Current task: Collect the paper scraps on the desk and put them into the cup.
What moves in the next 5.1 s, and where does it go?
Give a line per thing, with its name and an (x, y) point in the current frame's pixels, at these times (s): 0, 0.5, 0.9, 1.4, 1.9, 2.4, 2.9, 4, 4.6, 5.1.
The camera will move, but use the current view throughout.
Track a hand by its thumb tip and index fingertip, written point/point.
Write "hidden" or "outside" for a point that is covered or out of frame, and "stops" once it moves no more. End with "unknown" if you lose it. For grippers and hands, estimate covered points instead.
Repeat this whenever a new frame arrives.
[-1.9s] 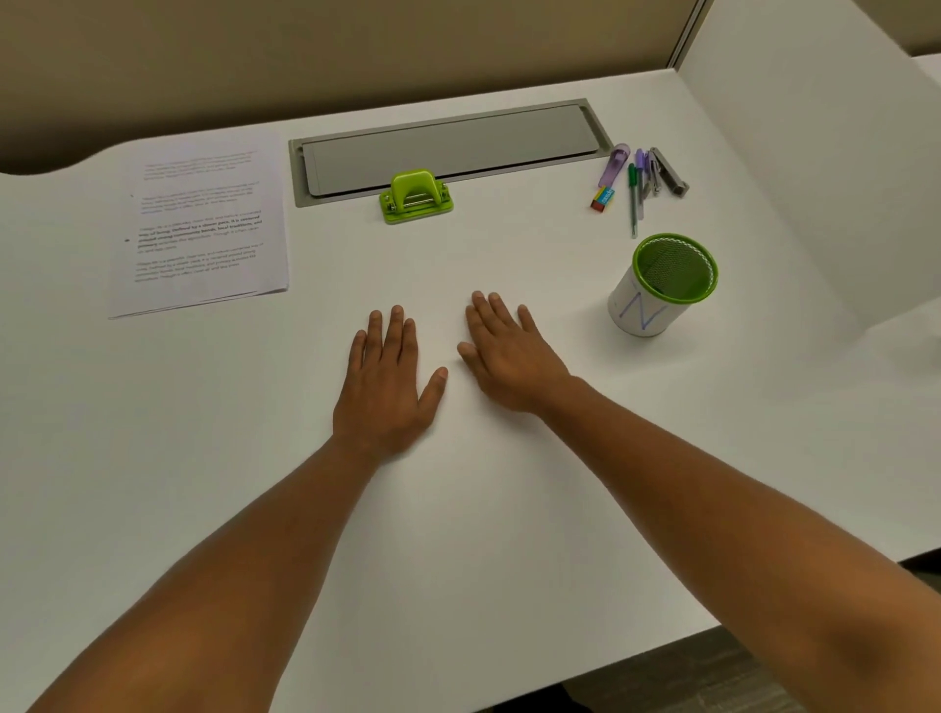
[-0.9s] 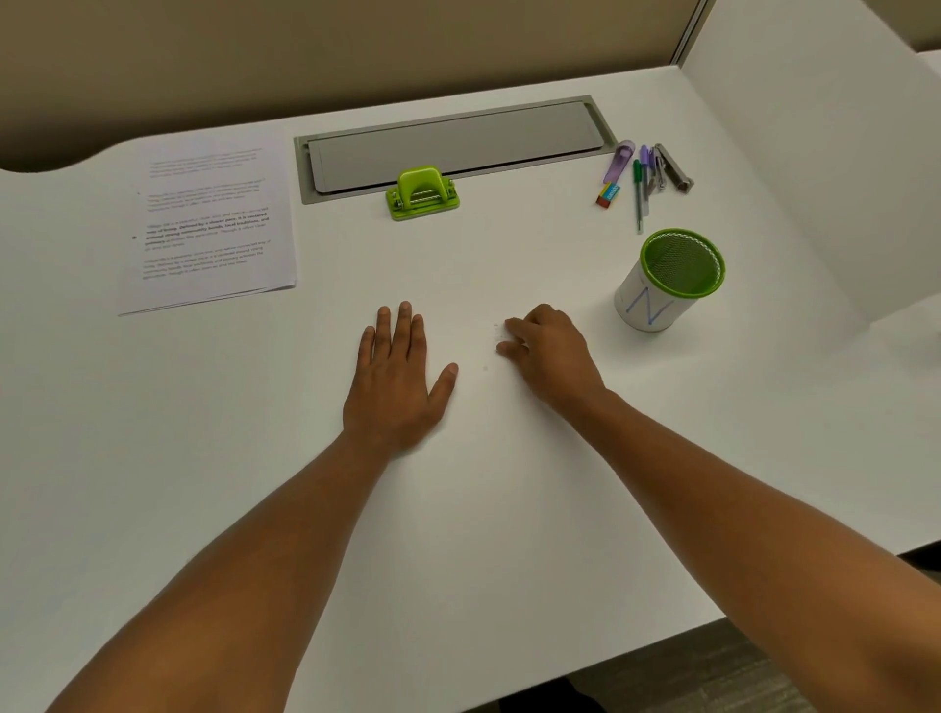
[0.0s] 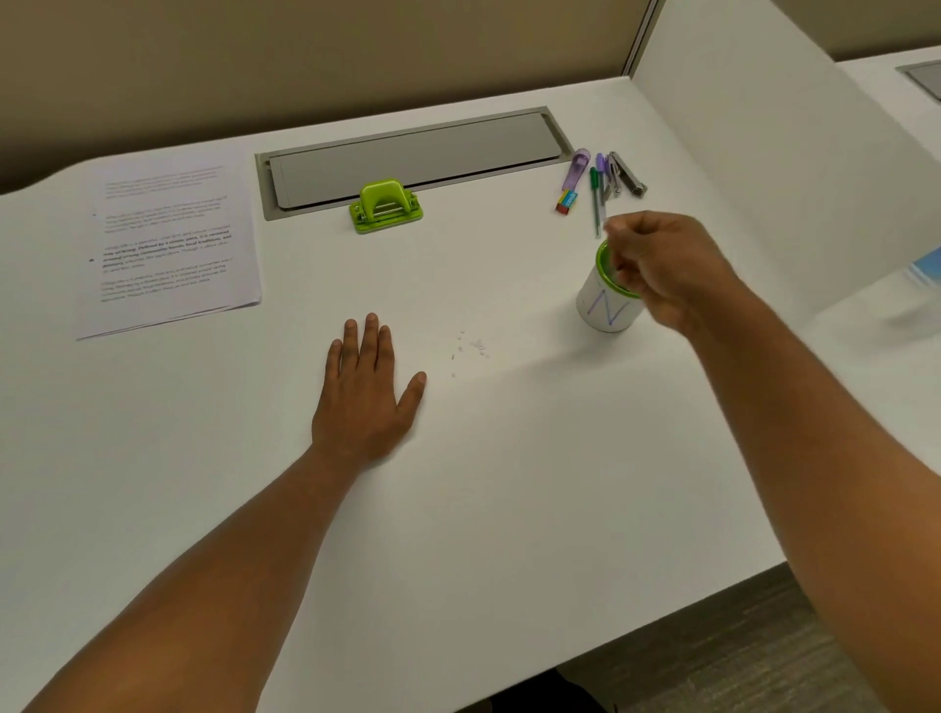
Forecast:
right hand: (600, 232)/(597, 234) (662, 245)/(648, 241) (605, 251)/(600, 253) (440, 363)/(469, 307) (462, 352)/(457, 321) (475, 382)/(501, 334) (462, 429)/(473, 369) (510, 342)/(493, 342) (636, 215)/(634, 212) (652, 243)/(641, 242)

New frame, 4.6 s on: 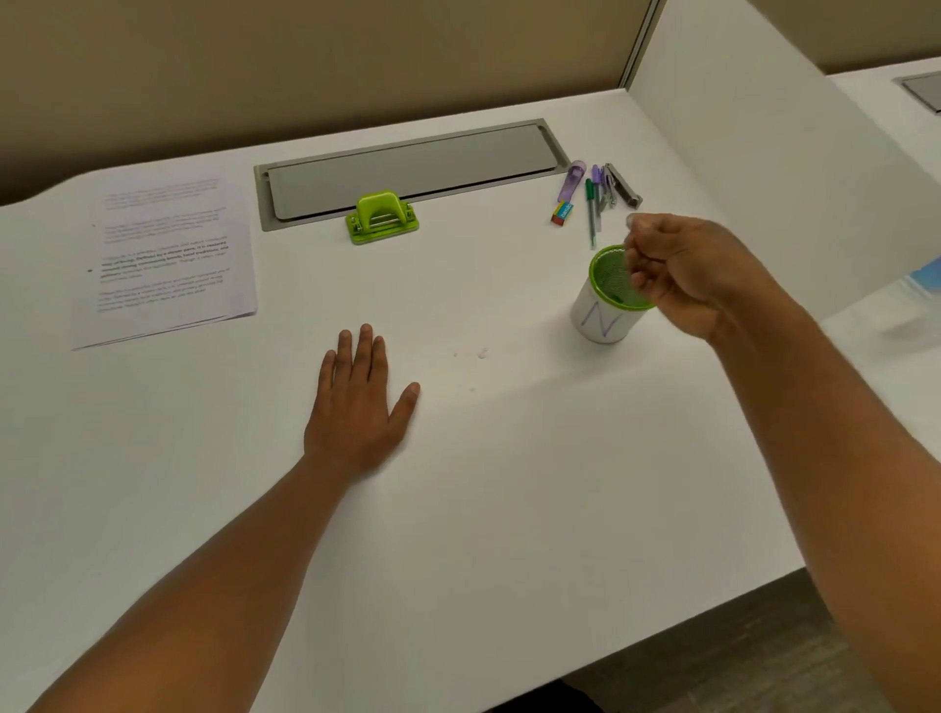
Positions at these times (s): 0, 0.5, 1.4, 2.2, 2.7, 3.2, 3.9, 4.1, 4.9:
right hand: (627, 228)/(624, 226) (644, 255)/(633, 255) (462, 382)/(489, 377) (470, 355)/(461, 348) (484, 360)/(481, 356) (510, 357)/(489, 352) (645, 257)/(633, 257) (645, 249)/(636, 246) (504, 352)/(506, 359)

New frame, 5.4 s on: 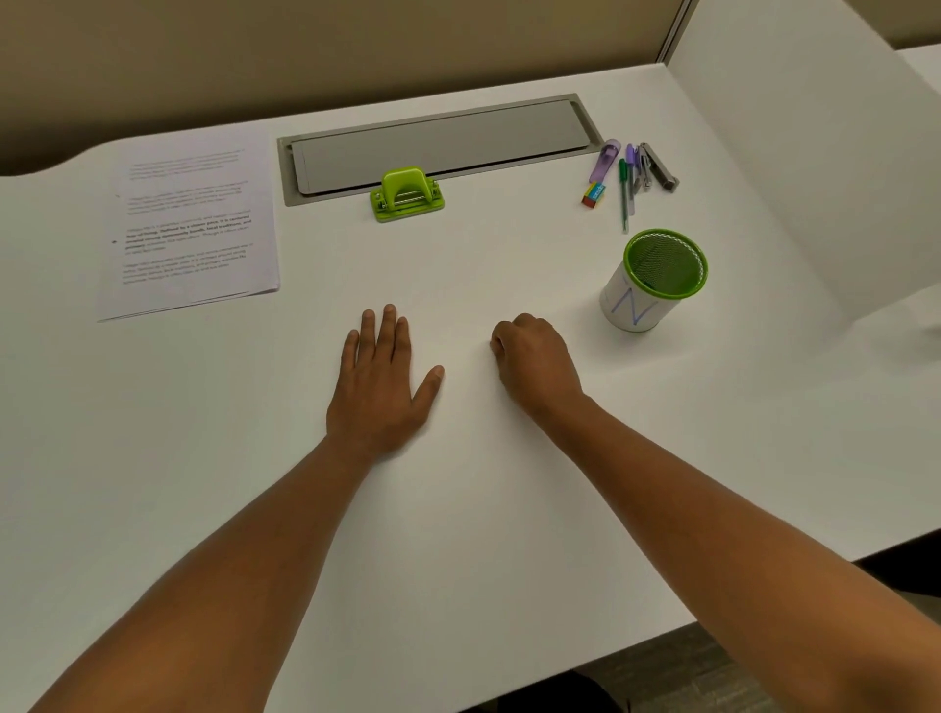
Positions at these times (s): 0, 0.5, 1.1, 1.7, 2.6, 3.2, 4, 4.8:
small white paper scraps: (541, 311) (573, 270) hidden hidden hidden hidden hidden hidden
right hand: (505, 335)/(511, 348) (570, 268)/(571, 283) (693, 229)/(678, 232) (508, 332)/(509, 339) (673, 214)/(665, 220) (683, 222)/(679, 217) (522, 329)/(521, 329) (676, 213)/(677, 217)

